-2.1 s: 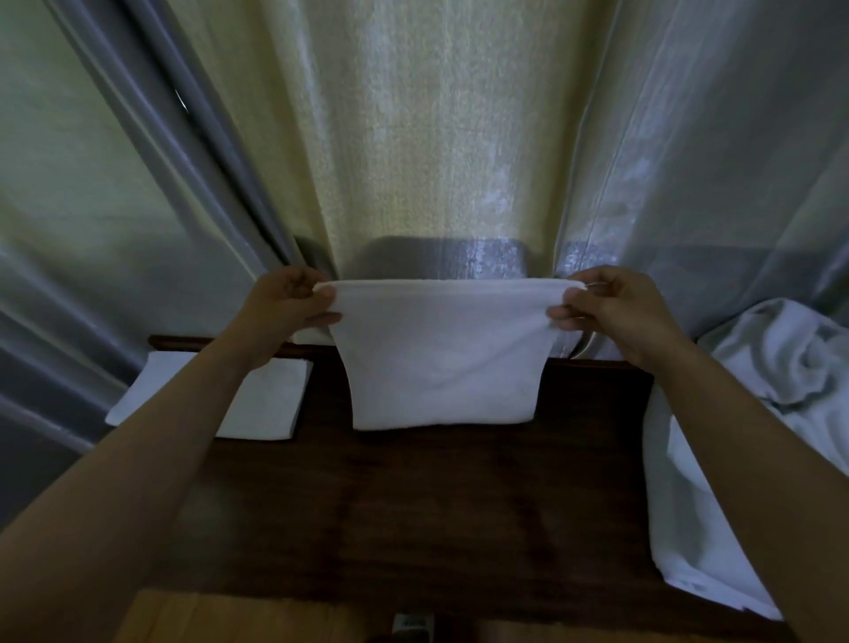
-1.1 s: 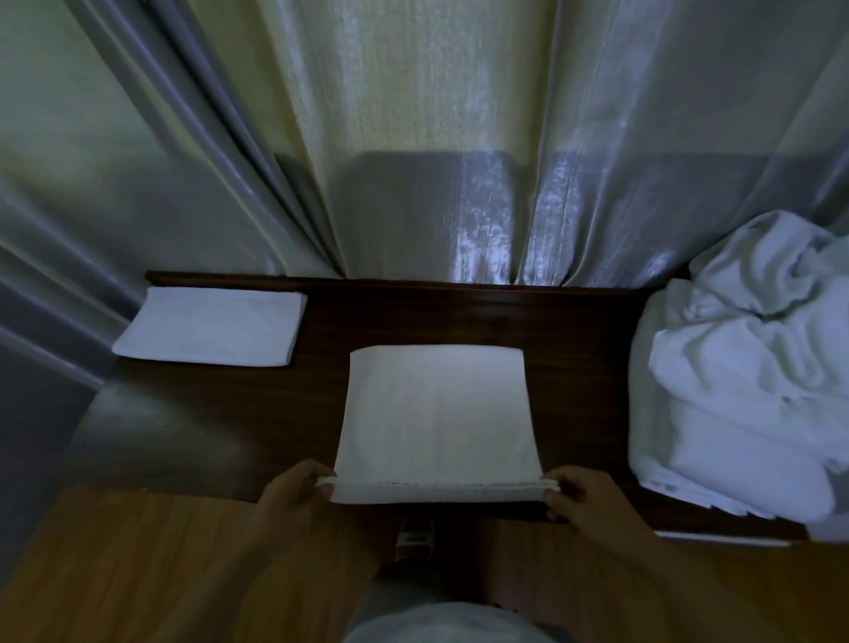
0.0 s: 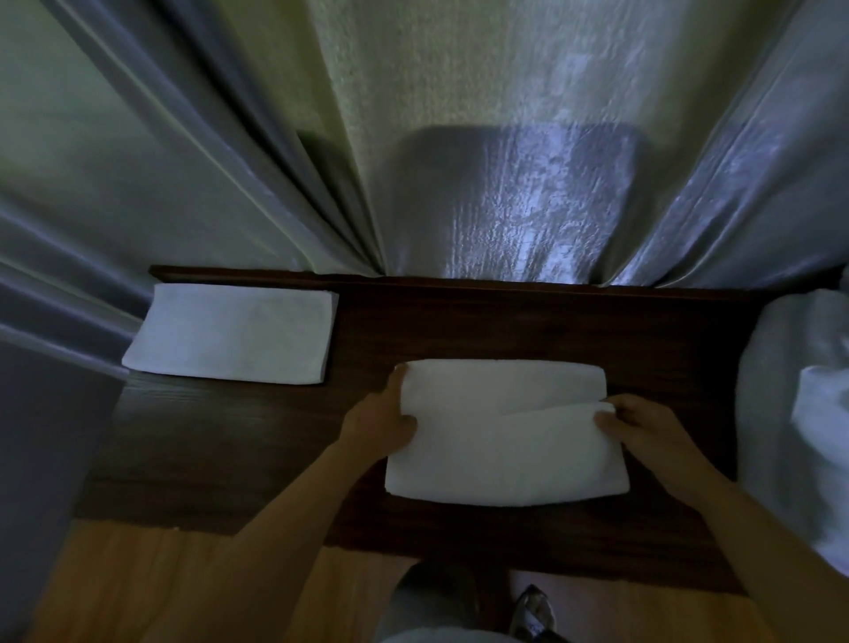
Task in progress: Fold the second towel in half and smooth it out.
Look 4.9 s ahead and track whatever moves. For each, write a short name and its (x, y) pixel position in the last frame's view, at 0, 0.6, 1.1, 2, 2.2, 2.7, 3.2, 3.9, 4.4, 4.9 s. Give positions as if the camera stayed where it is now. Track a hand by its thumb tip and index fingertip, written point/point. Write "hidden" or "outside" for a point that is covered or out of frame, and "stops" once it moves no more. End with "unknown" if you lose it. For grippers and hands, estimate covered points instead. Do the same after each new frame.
white hand towel: (505, 432) (503, 428) (498, 428) (508, 430) (508, 414) (502, 409) (501, 419) (502, 420) (501, 419) (501, 403)
left hand: (410, 416)/(399, 362) (415, 403)/(394, 376) (409, 414)/(406, 411) (385, 430)/(392, 438) (402, 368)/(405, 381) (412, 384)/(409, 399) (401, 427)/(392, 439) (466, 404)/(438, 357) (411, 369)/(408, 349) (394, 371)/(391, 357)
right hand: (597, 414)/(590, 413) (596, 414)/(588, 416) (583, 415)/(582, 410) (646, 443)/(638, 440) (623, 376)/(615, 385) (595, 395)/(594, 404) (598, 438)/(604, 457) (543, 410)/(559, 365) (593, 378)/(594, 360) (614, 378)/(622, 363)

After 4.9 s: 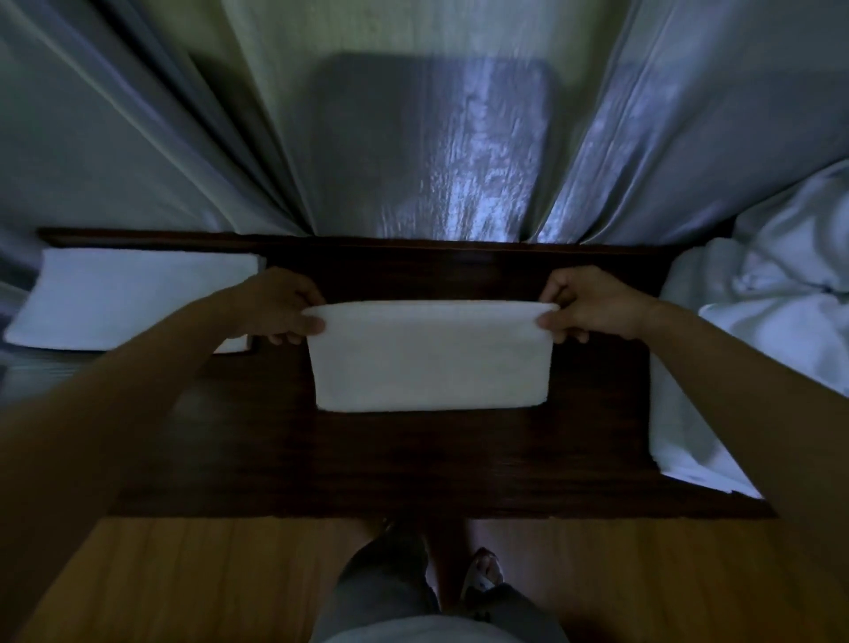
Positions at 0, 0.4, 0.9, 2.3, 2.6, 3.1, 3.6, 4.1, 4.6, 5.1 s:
white hand towel: (432, 355) (430, 288) (424, 383) (11, 310) outside outside (59, 284) (52, 280) (57, 274) (59, 273)
left hand: (322, 328)/(319, 315) (286, 302)/(293, 272) (299, 465)/(321, 431) outside outside outside (35, 250)/(37, 270) (42, 260)/(38, 274) (37, 258)/(39, 275) (126, 300)/(130, 268)
right hand: (539, 325)/(547, 311) (559, 292)/(561, 273) (526, 439)/(520, 411) (287, 202)/(302, 205) (201, 229)/(202, 226) (171, 305)/(168, 299) (231, 265)/(234, 277) (219, 269)/(236, 277) (225, 262)/(243, 273) (135, 310)/(142, 267)

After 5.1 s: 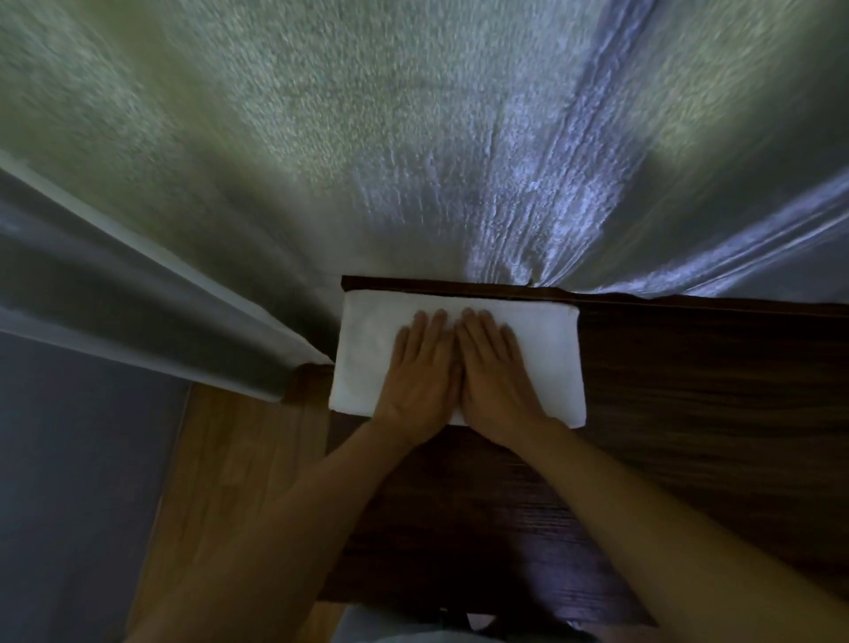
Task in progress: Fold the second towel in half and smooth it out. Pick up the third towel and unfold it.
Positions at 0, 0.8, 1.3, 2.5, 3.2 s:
white hand towel: (458, 359) (460, 360) (464, 378) outside outside
left hand: (460, 368)/(451, 328) (463, 358)/(446, 313) (418, 353)/(377, 297) outside outside
right hand: (457, 375)/(461, 325) (457, 360)/(463, 318) (502, 365)/(502, 314) outside outside

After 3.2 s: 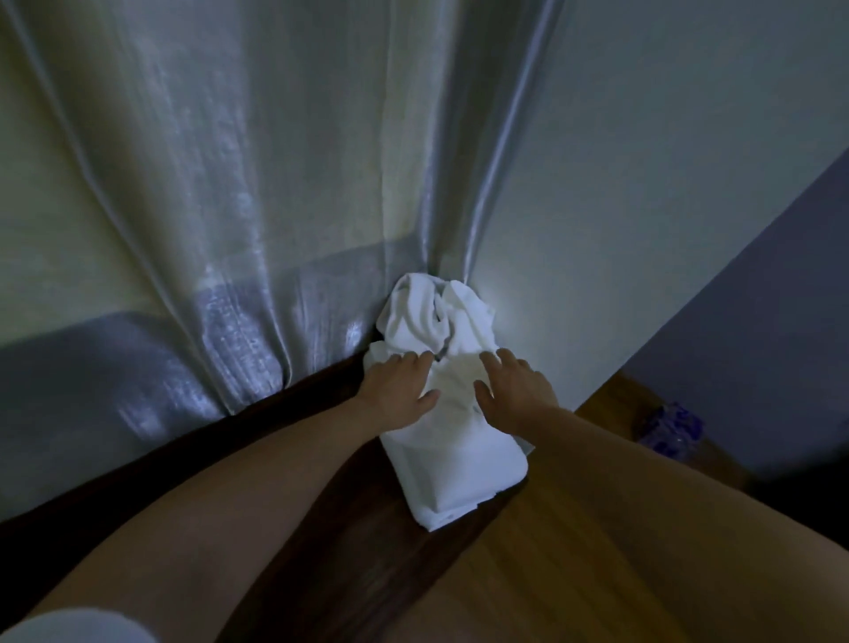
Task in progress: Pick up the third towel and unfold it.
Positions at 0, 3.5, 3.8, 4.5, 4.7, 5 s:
white hand towel: (458, 365) outside hidden hidden hidden hidden
right hand: (478, 384)/(486, 359) outside outside outside outside outside

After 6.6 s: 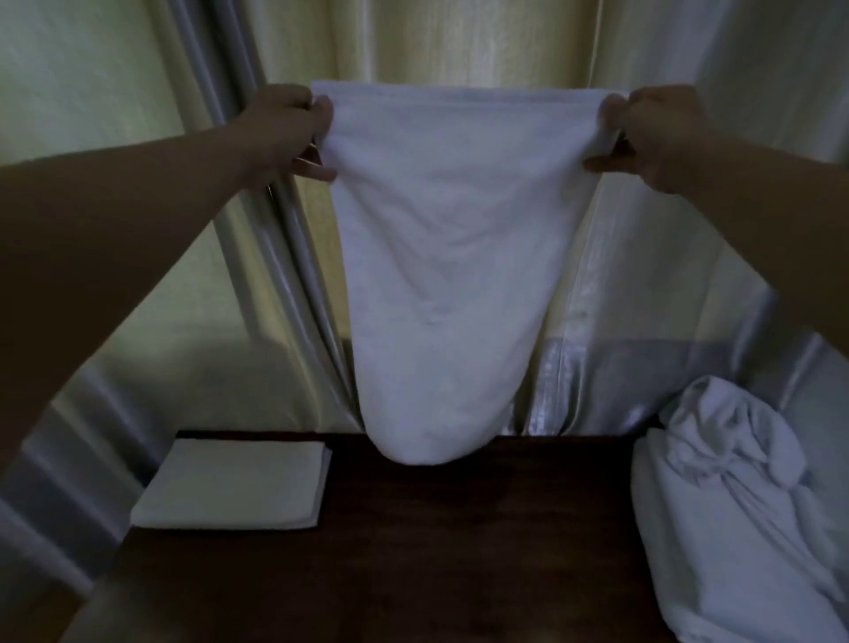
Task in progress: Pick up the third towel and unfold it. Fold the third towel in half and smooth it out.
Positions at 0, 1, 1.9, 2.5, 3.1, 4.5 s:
white hand towel: (451, 265) outside (452, 547) (449, 558) (449, 544) (467, 453)
left hand: (333, 103)/(338, 126) outside (353, 473)/(354, 486) (370, 470)/(368, 485) (366, 464)/(368, 460) (358, 396)/(357, 400)
right hand: (597, 112)/(601, 117) (654, 616)/(643, 631) (521, 455)/(521, 464) (495, 467)/(503, 473) (513, 462)/(514, 458) (563, 391)/(565, 389)

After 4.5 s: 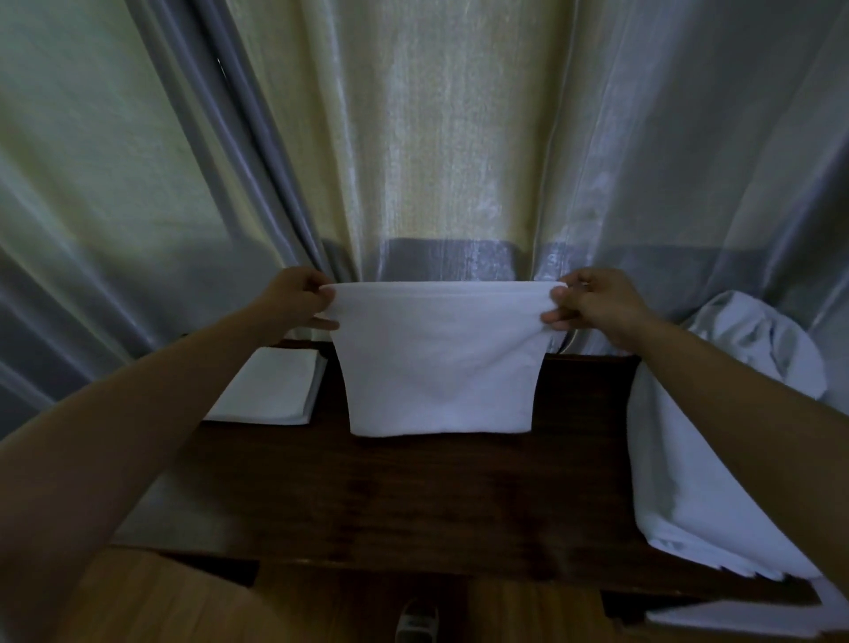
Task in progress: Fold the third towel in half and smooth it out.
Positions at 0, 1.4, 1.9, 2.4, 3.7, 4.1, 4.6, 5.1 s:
white hand towel: (442, 355) (443, 490) (444, 480) (442, 464) (443, 461) (444, 465) (442, 452) (445, 437)
left hand: (330, 293)/(329, 297) (331, 554)/(339, 557) (351, 512)/(357, 513) (365, 448)/(363, 428) (371, 422)/(363, 406) (362, 481)/(348, 497) (353, 458)/(350, 465) (369, 391)/(366, 402)
right hand: (552, 295)/(555, 293) (548, 564)/(543, 563) (538, 538)/(535, 537) (517, 465)/(529, 456) (537, 438)/(538, 439) (526, 486)/(532, 496) (534, 454)/(536, 457) (522, 396)/(524, 404)

